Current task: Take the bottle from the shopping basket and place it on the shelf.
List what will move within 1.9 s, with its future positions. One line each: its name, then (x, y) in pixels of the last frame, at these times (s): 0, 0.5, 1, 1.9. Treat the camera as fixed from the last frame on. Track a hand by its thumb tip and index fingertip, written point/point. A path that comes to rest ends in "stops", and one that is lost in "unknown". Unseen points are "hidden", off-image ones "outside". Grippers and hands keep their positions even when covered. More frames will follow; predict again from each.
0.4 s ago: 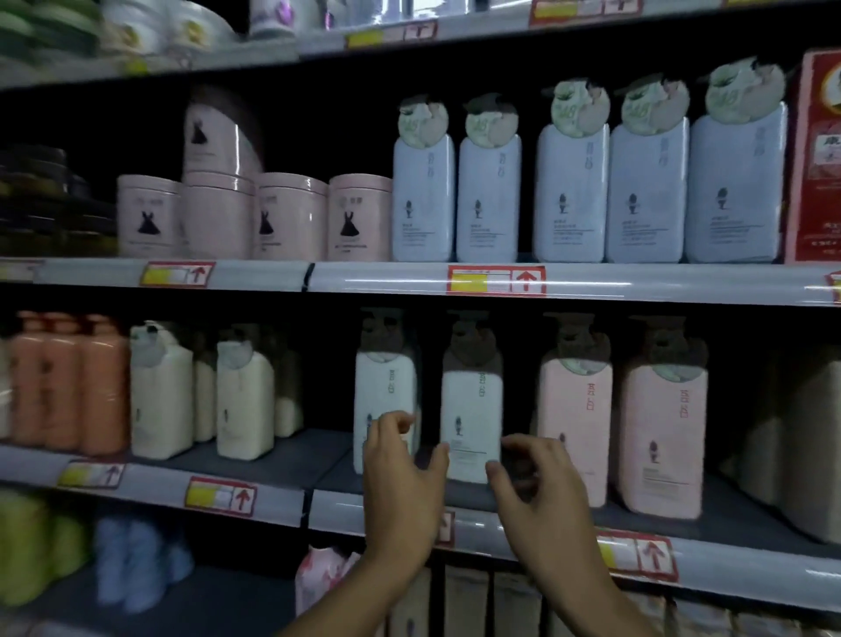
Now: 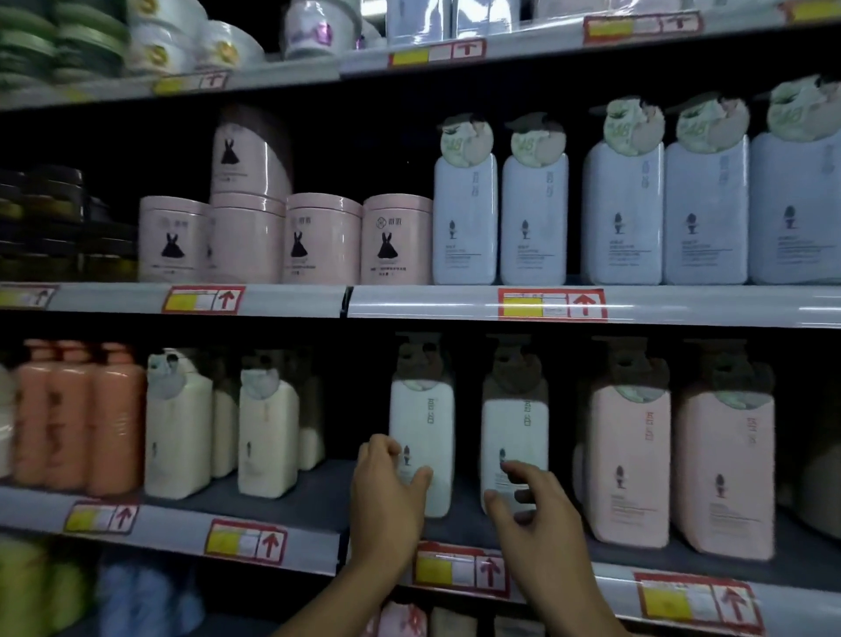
left hand: (427, 464)/(405, 457) (423, 474)/(400, 467) (204, 498)/(181, 489) (166, 481)/(147, 448)
right hand: (487, 492)/(495, 462) (465, 505)/(478, 475) (306, 538)/(317, 501) (224, 503)/(240, 455)

